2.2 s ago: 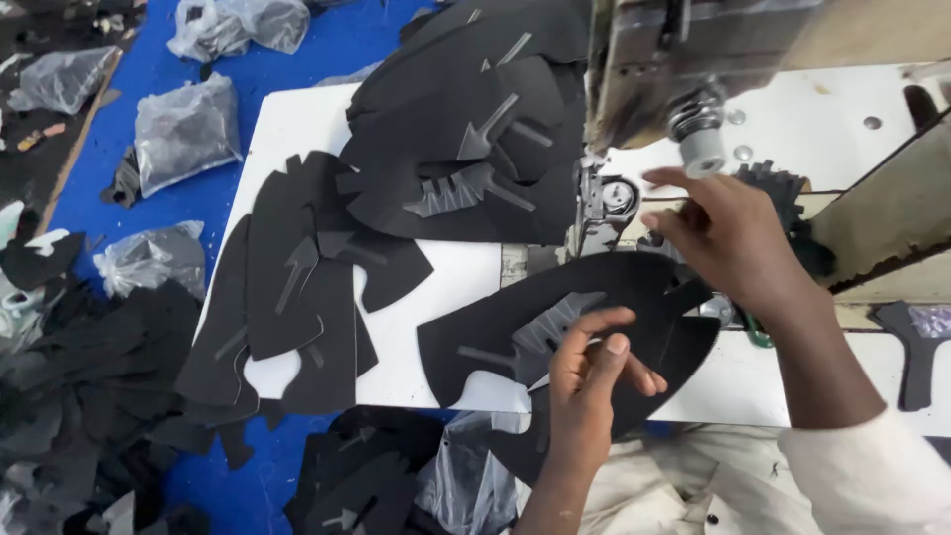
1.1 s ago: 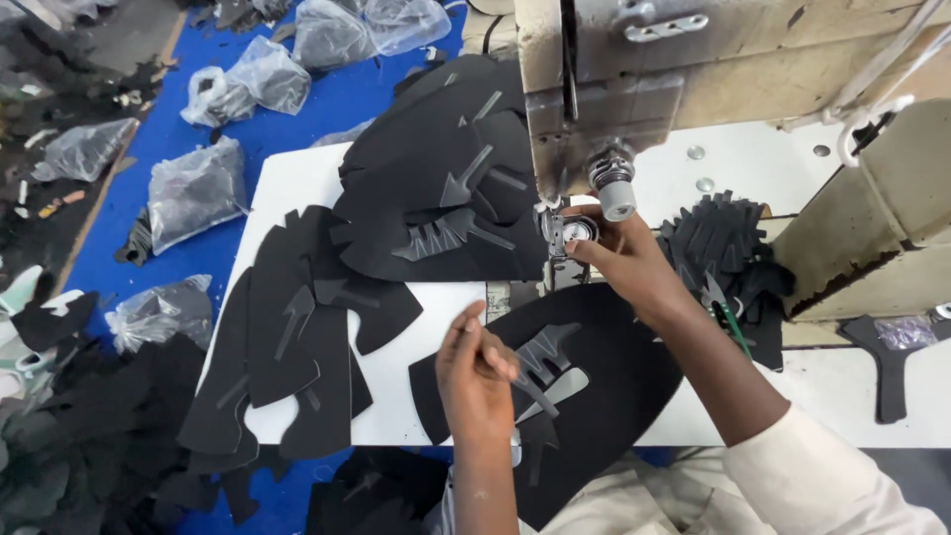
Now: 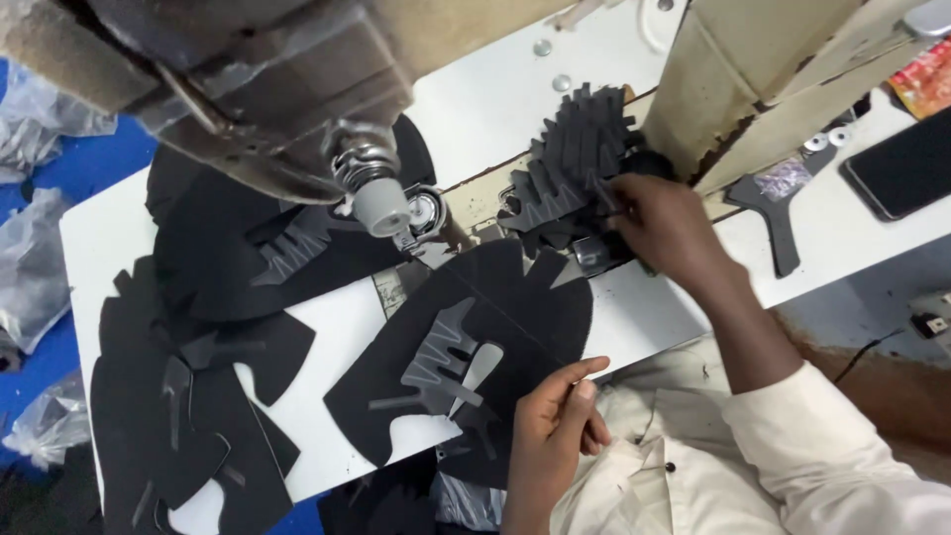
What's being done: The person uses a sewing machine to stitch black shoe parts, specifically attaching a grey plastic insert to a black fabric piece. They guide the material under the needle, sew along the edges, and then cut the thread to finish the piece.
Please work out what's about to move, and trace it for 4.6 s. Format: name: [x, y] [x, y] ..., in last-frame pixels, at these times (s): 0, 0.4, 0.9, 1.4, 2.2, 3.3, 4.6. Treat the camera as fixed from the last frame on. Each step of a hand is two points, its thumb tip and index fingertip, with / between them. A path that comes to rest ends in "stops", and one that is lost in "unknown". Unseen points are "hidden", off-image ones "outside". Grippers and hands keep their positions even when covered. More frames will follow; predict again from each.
black shoe upper with grey insert: [468, 354] [468, 354] [468, 354] [468, 354] [468, 354] [468, 354] [465, 381]
green-handled thread snips: [612, 205] [536, 287] [585, 260] [625, 238] [595, 232] [478, 165] [567, 253]
metal bobbin cover: [590, 253] [590, 253] [590, 253] [590, 253] hidden [426, 208] [399, 231]
left hand: [590, 382]/[606, 365] [568, 388]/[585, 368] [552, 398]/[568, 380] outside/[512, 514] [325, 403]/[324, 396] [329, 414]/[326, 407] [438, 383]/[432, 335]
right hand: [612, 230]/[610, 189] [551, 278]/[520, 263] [483, 342]/[477, 345] [602, 277]/[598, 250] [602, 215]/[593, 203] [465, 216]/[449, 179] [536, 267]/[518, 253]

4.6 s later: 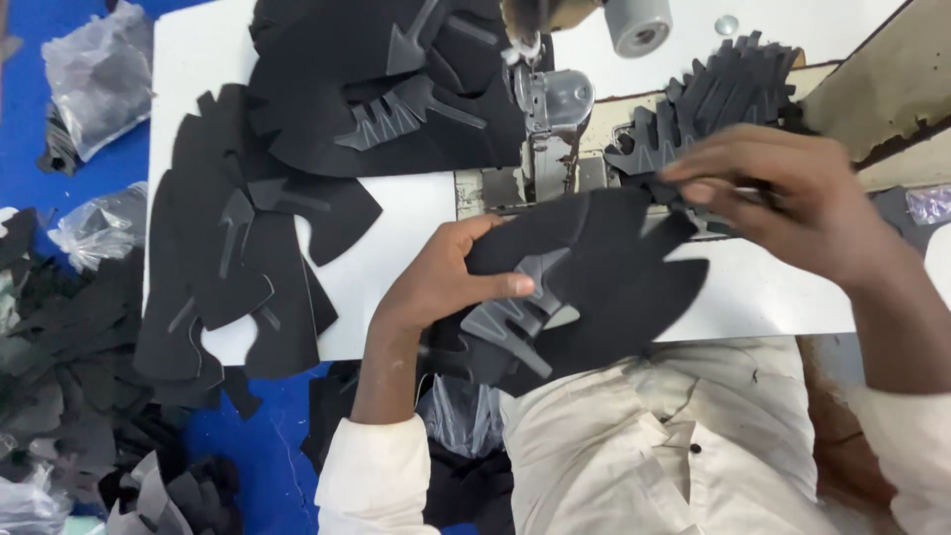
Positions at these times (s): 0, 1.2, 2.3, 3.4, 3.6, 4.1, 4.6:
black shoe upper with grey insert: [553, 294] [553, 275] [536, 181] [525, 176] stops
green-handled thread snips: [746, 190] [640, 172] [655, 186] [593, 219] [589, 225] stops
left hand: [530, 285]/[526, 238] [526, 255]/[537, 198] [522, 113]/[544, 35] [528, 98]/[547, 59] [529, 104]/[546, 65] [525, 108]/[549, 67] [528, 112]/[554, 63]
right hand: [691, 197]/[677, 175] [629, 180]/[599, 142] [651, 171]/[619, 110] [607, 223]/[549, 134] [601, 231]/[539, 140] [601, 226]/[541, 137] [598, 219]/[543, 145]

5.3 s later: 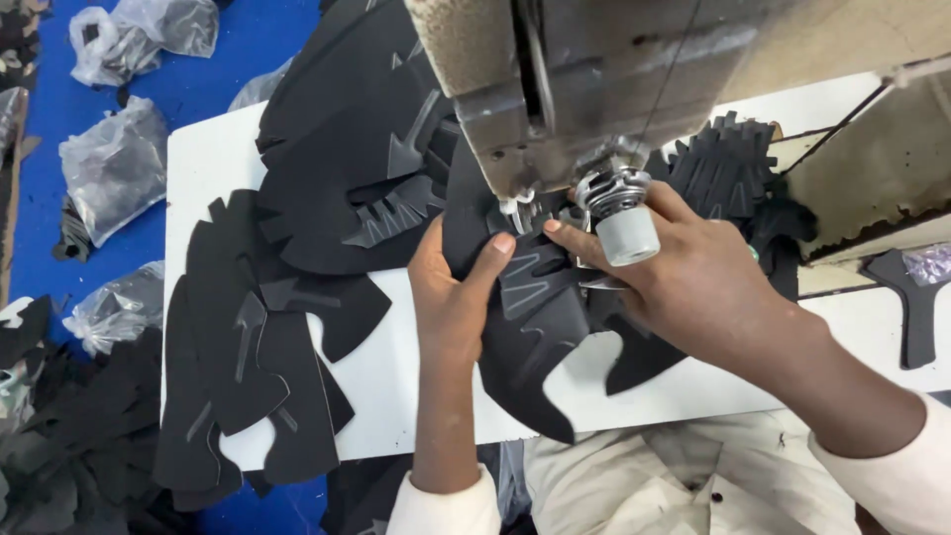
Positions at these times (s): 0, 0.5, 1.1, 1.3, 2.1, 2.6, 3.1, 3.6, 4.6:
black shoe upper with grey insert: [553, 279] [547, 272] [544, 278] [545, 274] [568, 267] [570, 266] [559, 271] [579, 283] [577, 296]
green-handled thread snips: [609, 284] [604, 284] [596, 289] [598, 289] [633, 264] [630, 281] [647, 285] [644, 192] [621, 217]
left hand: [507, 236]/[491, 207] [510, 227]/[490, 195] [510, 222]/[495, 186] [506, 220]/[493, 187] [528, 261]/[503, 251] [520, 237]/[504, 222] [490, 225]/[413, 165] [542, 273]/[541, 248] [547, 277]/[547, 255]
right hand: [620, 277]/[546, 223] [623, 283]/[549, 218] [618, 287]/[547, 221] [622, 286]/[546, 216] [628, 271]/[561, 228] [636, 275]/[561, 226] [649, 275]/[596, 230] [615, 215]/[601, 186] [601, 240]/[631, 222]

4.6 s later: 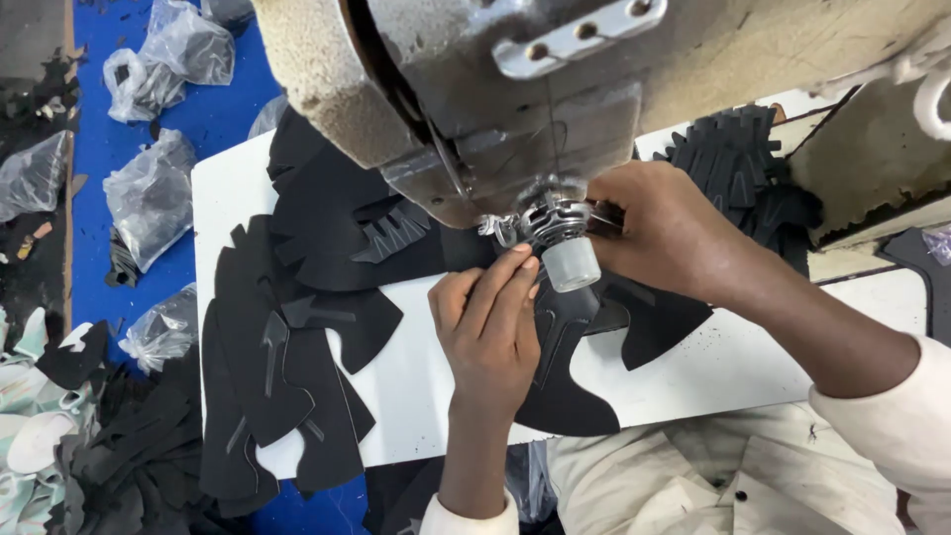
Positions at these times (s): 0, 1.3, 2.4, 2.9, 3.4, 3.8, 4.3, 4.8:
black shoe upper with grey insert: [565, 297] [548, 280] [548, 270] [540, 266] [538, 259] [542, 260] [547, 273] [542, 276]
green-handled thread snips: [603, 217] hidden [572, 329] [571, 326] [572, 327] [574, 325] hidden hidden
left hand: [533, 281]/[531, 260] [510, 279]/[460, 262] [503, 218]/[527, 175] [504, 217]/[525, 186] [502, 214]/[521, 188] [501, 212]/[520, 179] [510, 242]/[479, 205] [508, 241]/[485, 205]
right hand: [586, 240]/[613, 222] [640, 256]/[535, 245] [599, 312]/[531, 259] [588, 312]/[530, 257] [592, 316]/[529, 255] [598, 317]/[525, 256] [638, 254]/[551, 221] [635, 267]/[546, 221]

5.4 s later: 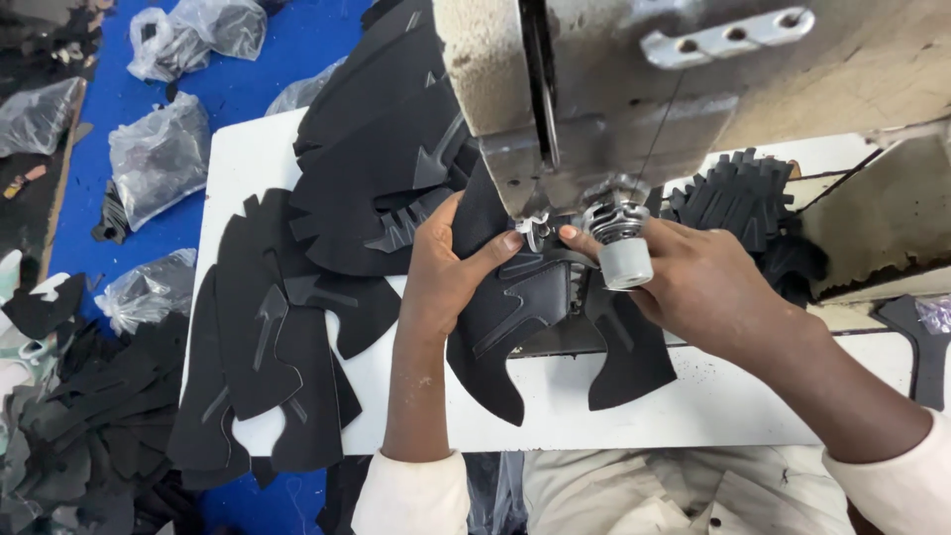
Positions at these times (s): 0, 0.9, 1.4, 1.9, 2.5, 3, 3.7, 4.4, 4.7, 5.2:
black shoe upper with grey insert: [547, 275] [580, 274] [593, 280] [601, 285] [599, 290] [595, 292] [599, 291] [584, 284] [576, 272] [573, 269]
green-handled thread snips: hidden hidden [649, 214] [633, 214] [630, 213] [641, 208] [629, 216] hidden hidden hidden
left hand: [521, 237]/[506, 203] [565, 263]/[561, 245] [572, 268]/[569, 250] [569, 271]/[567, 247] [564, 277]/[563, 257] [568, 280]/[570, 250] [564, 281]/[564, 255] [559, 281]/[565, 246] [562, 282]/[565, 244] [554, 286]/[503, 250]
right hand: [630, 287]/[559, 234] [605, 244]/[655, 238] [624, 240]/[634, 224] [613, 247]/[621, 233] [608, 247]/[610, 237] [616, 231]/[607, 214] [607, 237]/[603, 214] [574, 243]/[571, 229] [612, 220]/[612, 232] [582, 236]/[578, 223]

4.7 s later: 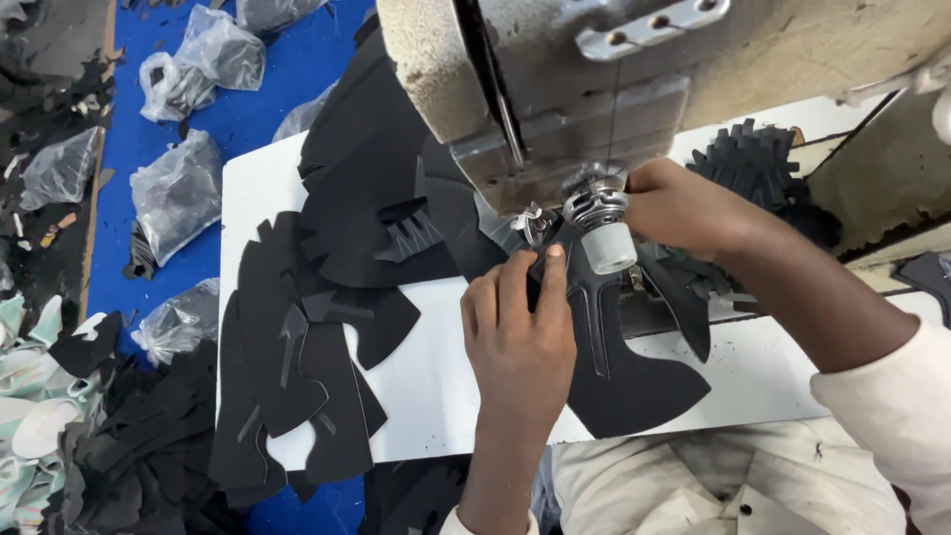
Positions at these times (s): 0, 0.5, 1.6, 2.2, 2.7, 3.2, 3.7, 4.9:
black shoe upper with grey insert: [572, 275] [569, 272] [573, 266] [569, 277] [546, 284] [548, 297] [562, 277] [548, 270]
green-handled thread snips: hidden hidden hidden hidden hidden [741, 178] [608, 343] [584, 332]
left hand: [556, 287]/[554, 251] [548, 293]/[494, 263] [543, 269]/[508, 254] [536, 275]/[445, 233] [525, 266]/[481, 215] [525, 272]/[493, 200] [516, 223]/[530, 192] [528, 211]/[538, 190]
right hand: [604, 218]/[606, 230] [573, 239]/[568, 227] [573, 228]/[567, 210] [575, 255]/[594, 248] [624, 258]/[582, 237] [663, 263]/[569, 268] [636, 312]/[544, 271] [581, 332]/[534, 264]

